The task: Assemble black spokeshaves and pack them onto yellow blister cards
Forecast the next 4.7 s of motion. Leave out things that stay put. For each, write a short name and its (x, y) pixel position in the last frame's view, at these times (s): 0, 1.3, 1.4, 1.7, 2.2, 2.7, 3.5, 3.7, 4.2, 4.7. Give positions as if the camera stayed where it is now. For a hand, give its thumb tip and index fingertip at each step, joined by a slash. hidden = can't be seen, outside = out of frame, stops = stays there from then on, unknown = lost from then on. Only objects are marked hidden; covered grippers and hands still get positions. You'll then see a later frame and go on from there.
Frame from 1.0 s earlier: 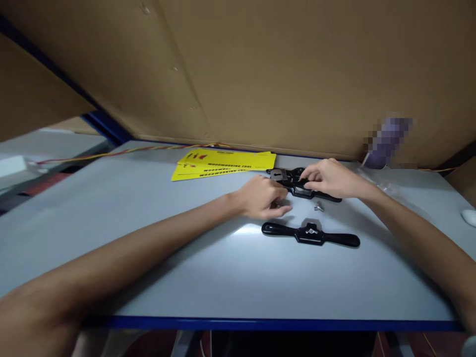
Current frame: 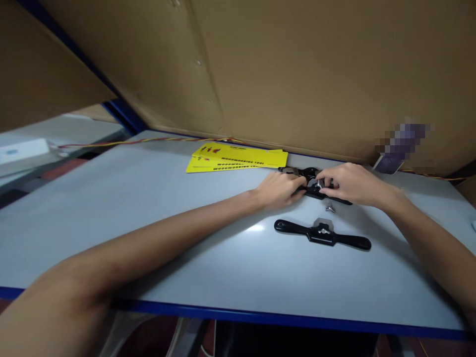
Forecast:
left hand: (302, 190)/(300, 188) (306, 195)/(303, 187) (306, 194)/(303, 187) (306, 195)/(302, 188) (307, 194)/(302, 188) (306, 194)/(301, 187) (306, 193)/(302, 186) (306, 193)/(302, 187) (307, 194)/(307, 184) (307, 194)/(308, 181)
right hand: (323, 189)/(318, 184) (319, 186)/(315, 188) (319, 187)/(315, 189) (319, 188)/(313, 188) (318, 188)/(313, 190) (319, 188)/(318, 192) (312, 187)/(318, 190) stops

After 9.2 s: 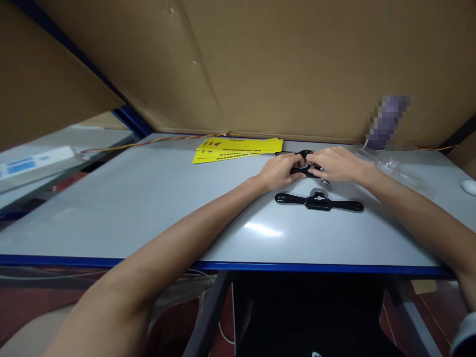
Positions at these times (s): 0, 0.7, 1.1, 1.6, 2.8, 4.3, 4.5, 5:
black spokeshave: (310, 173) (312, 175) (311, 174) (311, 174) (312, 173) (307, 174) (306, 178) (304, 182)
black cap plate: hidden (312, 173) (311, 172) (311, 172) (312, 171) hidden (306, 176) (304, 180)
silver thumb screw: hidden (313, 168) (311, 169) (311, 170) (311, 169) hidden (306, 174) (305, 178)
left hand: (303, 175)/(303, 167) (304, 171)/(303, 164) (304, 170)/(304, 164) (303, 171)/(302, 165) (304, 171)/(305, 164) (300, 176)/(302, 168) (297, 181)/(299, 167) (295, 183)/(303, 173)
right hand: (311, 169)/(311, 168) (313, 164)/(316, 170) (316, 175)/(315, 167) (317, 176)/(317, 170) (309, 176)/(307, 171) (306, 168)/(311, 175) (318, 179)/(320, 177) (327, 162)/(323, 164)

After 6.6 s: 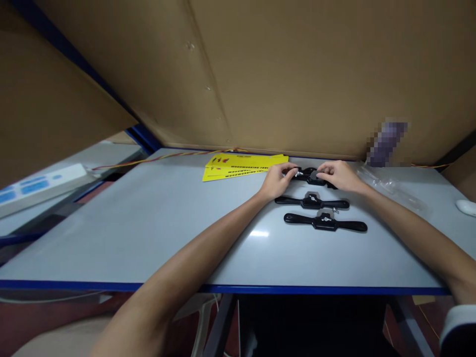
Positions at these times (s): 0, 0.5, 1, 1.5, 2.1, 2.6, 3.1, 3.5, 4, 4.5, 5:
silver thumb screw: (300, 174) (305, 172) (316, 168) (316, 176) stops
left hand: (296, 169)/(299, 171) (306, 170)/(307, 172) (315, 169)/(318, 167) (313, 177)/(313, 176) (313, 182)/(313, 173) (314, 187)/(311, 175) (317, 187)/(310, 180) (318, 188)/(312, 178) (314, 181)/(314, 175) (315, 184)/(315, 176) (317, 185)/(316, 176)
right hand: (316, 174)/(317, 175) (317, 174)/(312, 164) (318, 171)/(317, 172) (318, 177)/(317, 178) (320, 177)/(318, 178) (321, 176)/(319, 177) (320, 178)/(312, 178) (320, 176)/(318, 180) (321, 177)/(322, 181) (325, 176)/(324, 178) (325, 184)/(320, 184)

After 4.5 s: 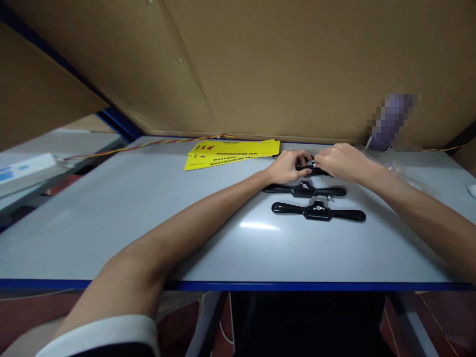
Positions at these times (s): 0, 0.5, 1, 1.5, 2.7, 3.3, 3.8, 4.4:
left hand: (310, 172)/(310, 164) (313, 173)/(312, 163) (313, 174)/(309, 167) (312, 174)/(304, 168) (310, 175)/(299, 165) (305, 175)/(304, 167) (308, 174)/(312, 163) (307, 174)/(309, 168)

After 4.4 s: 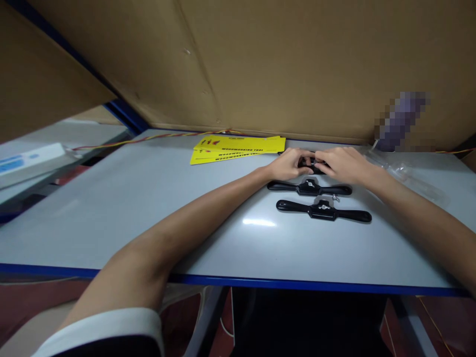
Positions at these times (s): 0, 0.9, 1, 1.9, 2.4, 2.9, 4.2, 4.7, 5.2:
black spokeshave: (317, 168) (321, 168) (321, 167) (318, 167) (318, 167) (320, 167) (316, 167) (315, 165) (308, 176)
black cap plate: (319, 165) (321, 166) (321, 165) hidden hidden (320, 166) hidden hidden (308, 174)
silver thumb screw: (319, 162) (321, 163) (321, 162) hidden hidden (322, 164) hidden hidden (308, 172)
left hand: (312, 172)/(313, 167) (316, 166)/(318, 160) (316, 166)/(317, 160) (316, 172)/(317, 165) (317, 173)/(318, 163) (317, 172)/(318, 161) (316, 172)/(316, 161) (315, 172)/(317, 158) (302, 180)/(306, 169)
right hand: (318, 163)/(319, 165) (327, 164)/(323, 161) (328, 165)/(324, 161) (317, 162)/(320, 168) (327, 169)/(319, 168) (331, 170)/(320, 165) (317, 162)/(322, 164) (318, 162)/(321, 168) (343, 156)/(344, 164)

